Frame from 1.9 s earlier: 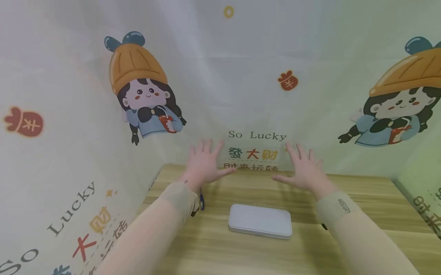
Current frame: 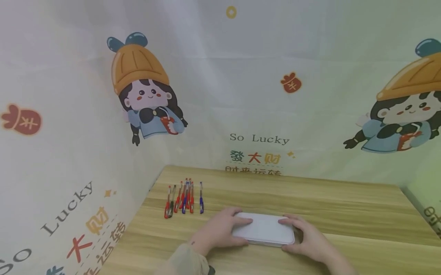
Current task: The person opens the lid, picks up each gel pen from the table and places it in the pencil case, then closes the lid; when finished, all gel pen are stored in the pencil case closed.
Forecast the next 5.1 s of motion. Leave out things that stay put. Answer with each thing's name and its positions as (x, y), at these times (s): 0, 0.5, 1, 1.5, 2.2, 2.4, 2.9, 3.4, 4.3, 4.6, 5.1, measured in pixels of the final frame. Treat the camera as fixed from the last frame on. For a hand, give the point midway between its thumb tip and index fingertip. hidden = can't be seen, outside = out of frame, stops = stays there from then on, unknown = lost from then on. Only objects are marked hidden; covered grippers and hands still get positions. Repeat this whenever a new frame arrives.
white pencil case: (263, 229) (264, 229) (263, 228) (261, 219) stops
red gel pen: (168, 203) (168, 203) (168, 203) (168, 203) (168, 203) (168, 201) (168, 196) (171, 198) (184, 190) (209, 193) (244, 207)
left hand: (244, 224) (243, 225) (243, 208) (240, 189) (220, 181) (196, 183) (167, 197) (166, 202) (181, 193) (202, 194) (231, 205)
right hand: (270, 227) (270, 226) (274, 219) (278, 214) stops

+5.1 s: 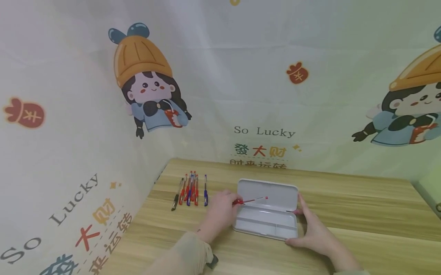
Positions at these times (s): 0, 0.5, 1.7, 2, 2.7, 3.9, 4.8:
red gel pen: (248, 201) (263, 209) stops
black gel pen: (178, 195) (178, 195) (178, 195) (178, 195) (178, 190) (175, 192) (202, 183)
left hand: (235, 199) (245, 205) (235, 191) (209, 181) (177, 189) (173, 193) (195, 186)

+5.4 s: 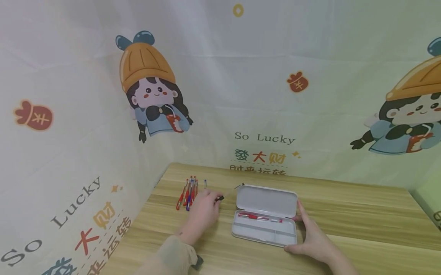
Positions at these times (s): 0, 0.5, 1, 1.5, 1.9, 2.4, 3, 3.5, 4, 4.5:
black gel pen: (227, 194) (247, 204) (261, 217) (264, 221) (261, 221) stops
left hand: (216, 195) (232, 203) (245, 212) (247, 214) (241, 210) (189, 184) (178, 190) stops

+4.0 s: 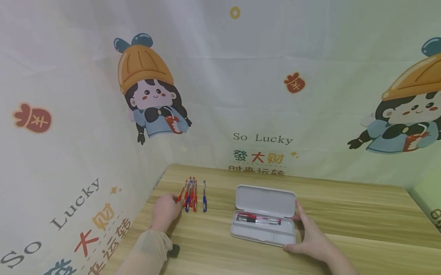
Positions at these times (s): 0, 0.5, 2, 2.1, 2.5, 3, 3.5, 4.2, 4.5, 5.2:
red gel pen: (181, 195) (183, 193) (243, 196) (246, 198) (256, 207) (263, 219) (262, 222) (259, 225) stops
left hand: (177, 197) (178, 194) (228, 197) (230, 198) (239, 205) (243, 214) (243, 216) (218, 187) (205, 180) (185, 183)

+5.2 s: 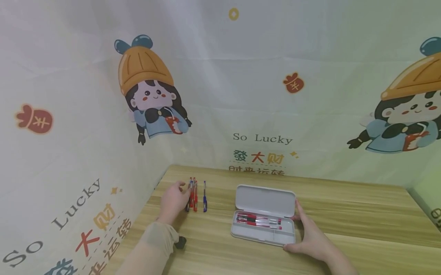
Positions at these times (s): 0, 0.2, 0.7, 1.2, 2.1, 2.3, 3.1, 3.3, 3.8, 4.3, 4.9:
red gel pen: (189, 189) (189, 189) (187, 192) (187, 192) (190, 188) (195, 185) (229, 188) (238, 191) (259, 209) (261, 218) (261, 220)
left hand: (186, 183) (185, 185) (185, 191) (184, 193) (187, 189) (192, 187) (220, 190) (227, 193) (241, 206) (242, 212) (242, 213)

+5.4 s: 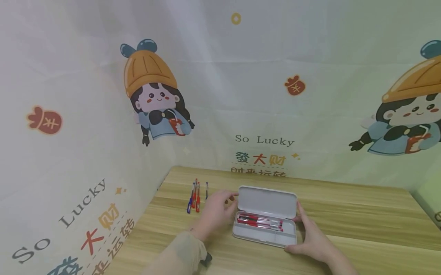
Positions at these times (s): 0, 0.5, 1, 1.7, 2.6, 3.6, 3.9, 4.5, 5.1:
blue gel pen: (191, 199) (191, 199) (191, 199) (191, 196) (190, 194) (236, 197) (248, 204) (264, 219) (264, 226)
left hand: (231, 194) (210, 183) (193, 188) (187, 194) (185, 196) (223, 198) (233, 203) (246, 213) (246, 216)

